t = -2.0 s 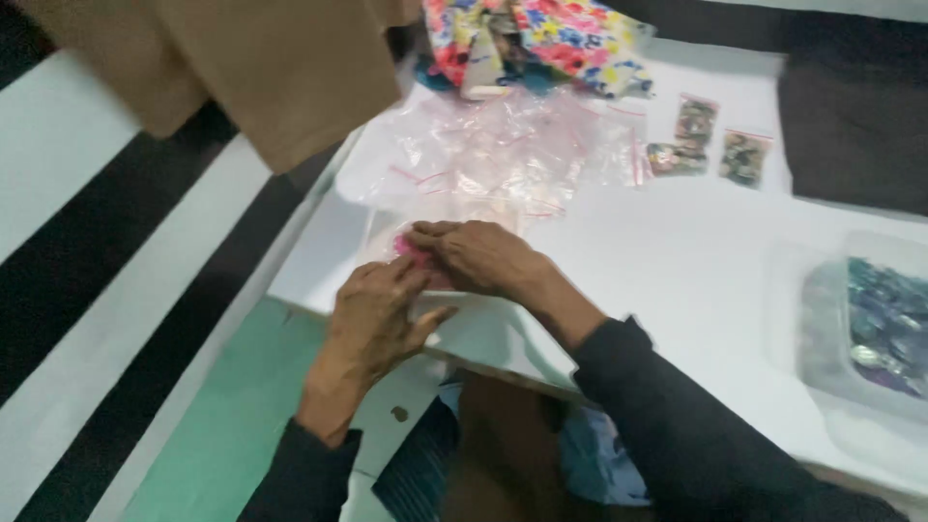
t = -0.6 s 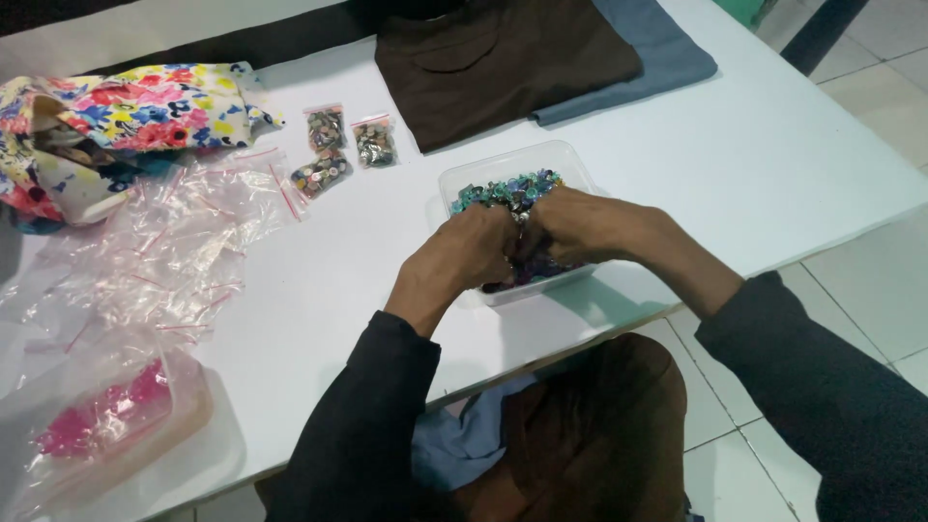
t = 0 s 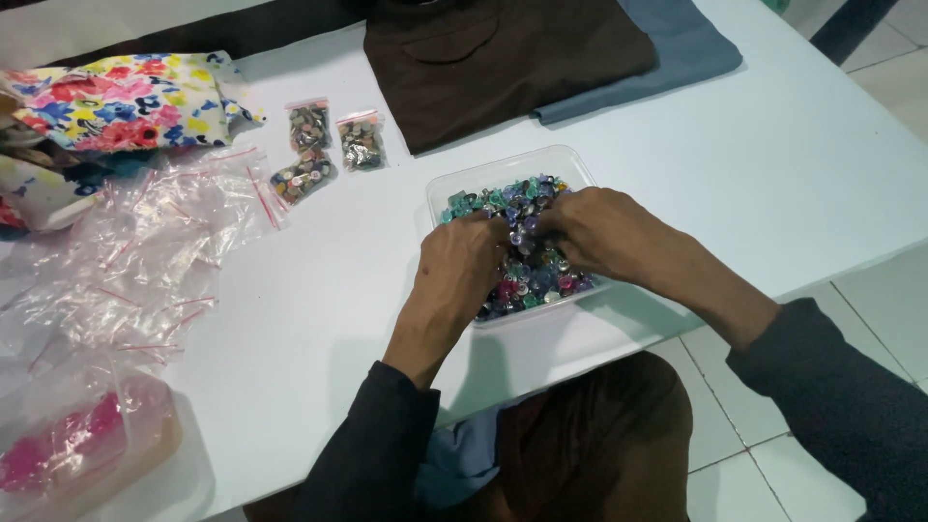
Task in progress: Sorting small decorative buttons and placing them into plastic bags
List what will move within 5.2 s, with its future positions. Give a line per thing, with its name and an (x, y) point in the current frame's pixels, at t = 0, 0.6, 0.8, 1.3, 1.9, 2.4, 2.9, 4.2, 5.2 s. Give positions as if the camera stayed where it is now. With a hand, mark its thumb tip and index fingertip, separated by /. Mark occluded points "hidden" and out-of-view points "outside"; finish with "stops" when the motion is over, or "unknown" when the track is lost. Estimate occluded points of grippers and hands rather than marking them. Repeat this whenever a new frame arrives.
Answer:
left hand: (491, 253)/(503, 250) (504, 264)/(511, 239) (505, 257)/(517, 238) (499, 259)/(516, 244) (519, 255)/(516, 219) (519, 252)/(522, 230) (507, 247)/(515, 230) (506, 244)/(510, 231) (506, 256)/(514, 240)
right hand: (564, 240)/(553, 241) (563, 252)/(557, 250) (540, 232)/(530, 230) (553, 272)/(558, 265) (534, 220)/(528, 218) (556, 249)/(554, 255) (549, 243)/(539, 241) (559, 261)/(562, 258) (533, 241)/(528, 238)

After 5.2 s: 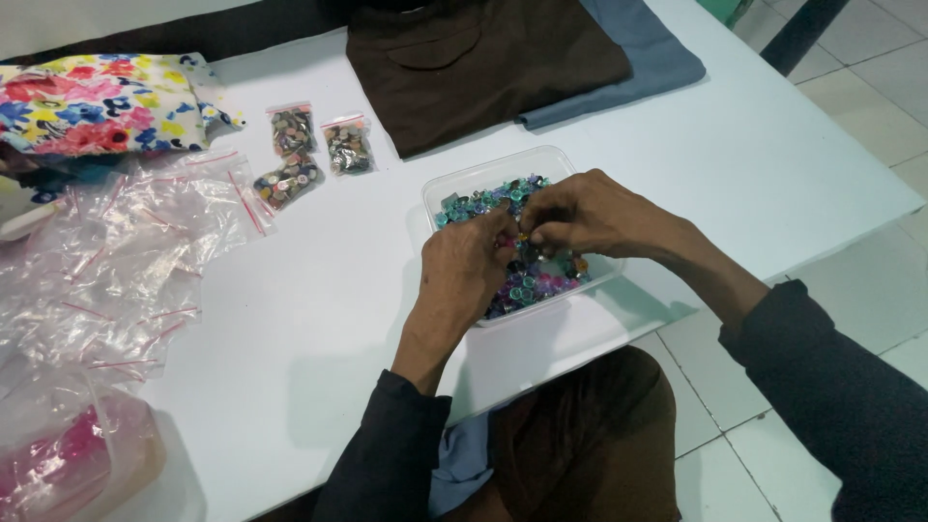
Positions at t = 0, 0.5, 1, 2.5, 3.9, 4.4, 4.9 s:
bunch of pink buttons: (508, 239) (507, 237) (525, 233) (516, 235) (489, 224) (334, 298) (347, 299)
left hand: (503, 254)/(512, 238) (503, 252)/(511, 236) (525, 245)/(526, 228) (512, 253)/(517, 237) (478, 247)/(471, 228) (313, 323)/(304, 308) (324, 328)/(308, 293)
right hand: (533, 238)/(527, 235) (561, 275)/(563, 263) (533, 234)/(527, 229) (570, 271)/(559, 262) (488, 241)/(474, 212) (320, 305)/(319, 287) (334, 311)/(330, 281)

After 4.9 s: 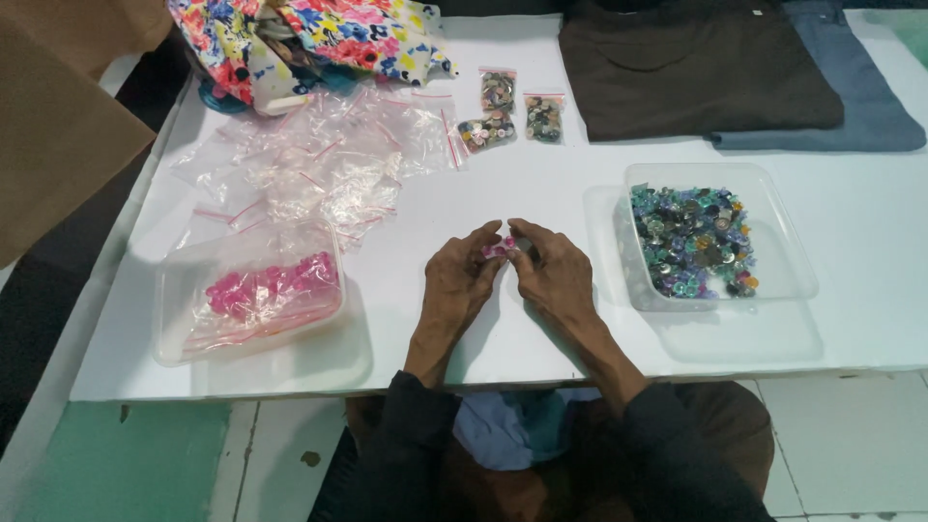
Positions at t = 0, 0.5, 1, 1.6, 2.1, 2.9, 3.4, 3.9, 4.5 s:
left hand: (497, 262)/(495, 228) (499, 262)/(504, 230) (528, 242)/(528, 220) (670, 252)/(681, 253) (663, 257)/(673, 257) (665, 257)/(676, 248) (684, 253)/(713, 185) (669, 251)/(697, 231) (671, 256)/(689, 247)
right hand: (509, 250)/(513, 224) (508, 253)/(510, 227) (540, 258)/(536, 225) (706, 260)/(702, 242) (742, 239)/(717, 229) (734, 284)/(734, 282) (696, 292)/(687, 276) (721, 245)/(705, 247) (720, 270)/(708, 272)

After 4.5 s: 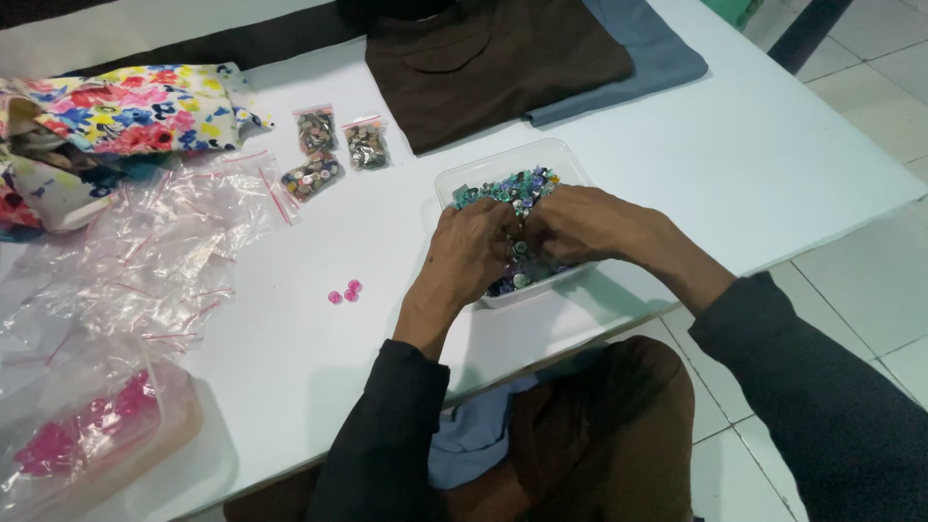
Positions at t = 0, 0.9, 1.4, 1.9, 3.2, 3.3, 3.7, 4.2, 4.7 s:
bunch of pink buttons: (347, 293) (347, 293) (347, 293) (347, 293) (345, 318) (345, 319) (352, 307) stops
pair of pink buttons: hidden hidden hidden (514, 212) (332, 300) (334, 300) (340, 298) stops
left hand: (500, 247)/(514, 233) (507, 260)/(517, 252) (512, 260)/(521, 237) (524, 229)/(522, 205) (336, 324)/(325, 311) (335, 325)/(323, 311) (337, 315)/(333, 293) (337, 318)/(333, 292) (337, 323)/(338, 298)
right hand: (545, 246)/(540, 250) (550, 239)/(551, 246) (548, 239)/(546, 242) (537, 225)/(522, 206) (341, 327)/(341, 296) (343, 327)/(345, 293) (343, 319)/(346, 282) (342, 321)/(341, 289) (346, 322)/(342, 291)

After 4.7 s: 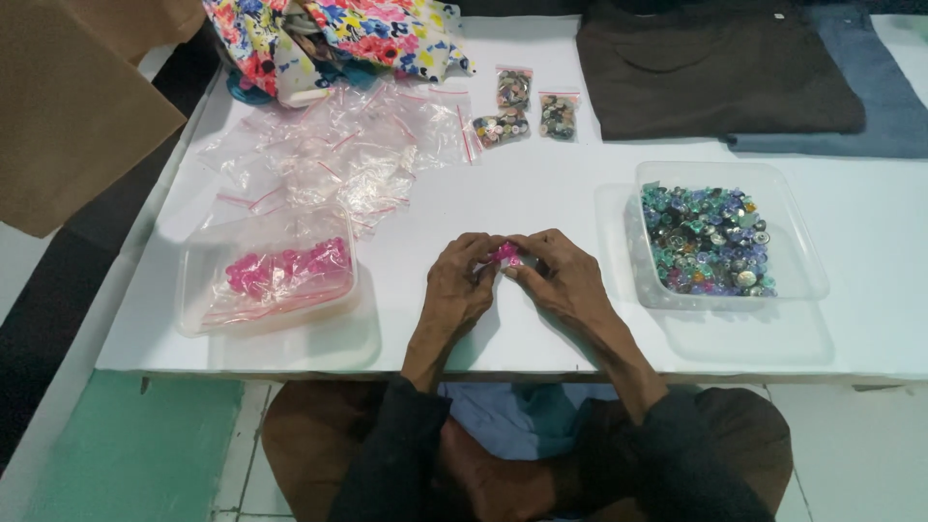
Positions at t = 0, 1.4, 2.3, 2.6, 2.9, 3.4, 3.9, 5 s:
left hand: (495, 266)/(505, 243) (670, 264)/(678, 265) (689, 258)/(690, 258) (698, 265)/(696, 257) (696, 255)/(696, 259) (691, 261)/(697, 256) (712, 252)/(730, 236) (720, 237)/(722, 221)
right hand: (509, 267)/(511, 239) (735, 275)/(708, 278) (737, 276)/(715, 272) (739, 275)/(721, 272) (729, 274)/(722, 275) (740, 246)/(720, 245) (735, 244)/(729, 224) (731, 258)/(720, 262)

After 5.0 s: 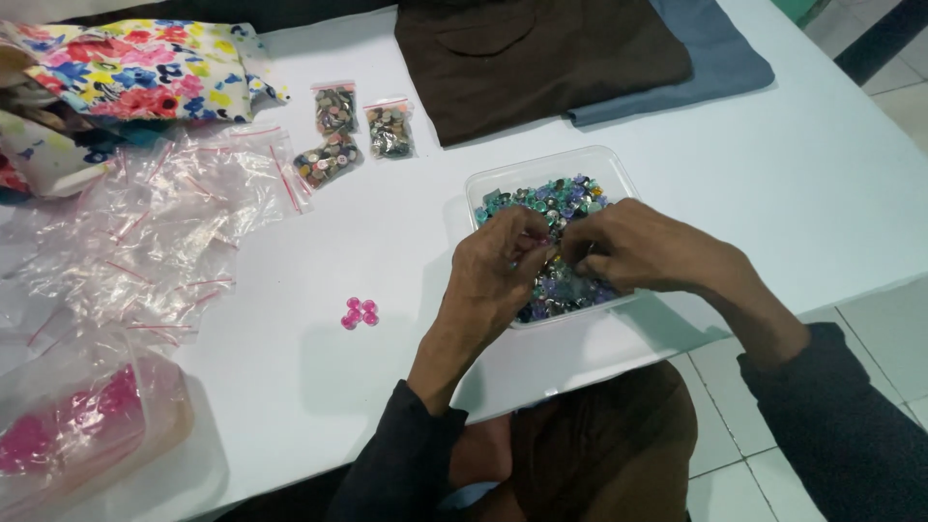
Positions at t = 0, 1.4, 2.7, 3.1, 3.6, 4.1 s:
left hand: (553, 249)/(548, 233) (552, 248)/(545, 227) (338, 344)/(334, 312) (334, 342)/(336, 319) (339, 345)/(332, 319) (337, 345)/(329, 317)
right hand: (577, 262)/(572, 264) (567, 245)/(551, 218) (356, 336)/(350, 307) (358, 334)/(351, 301) stops

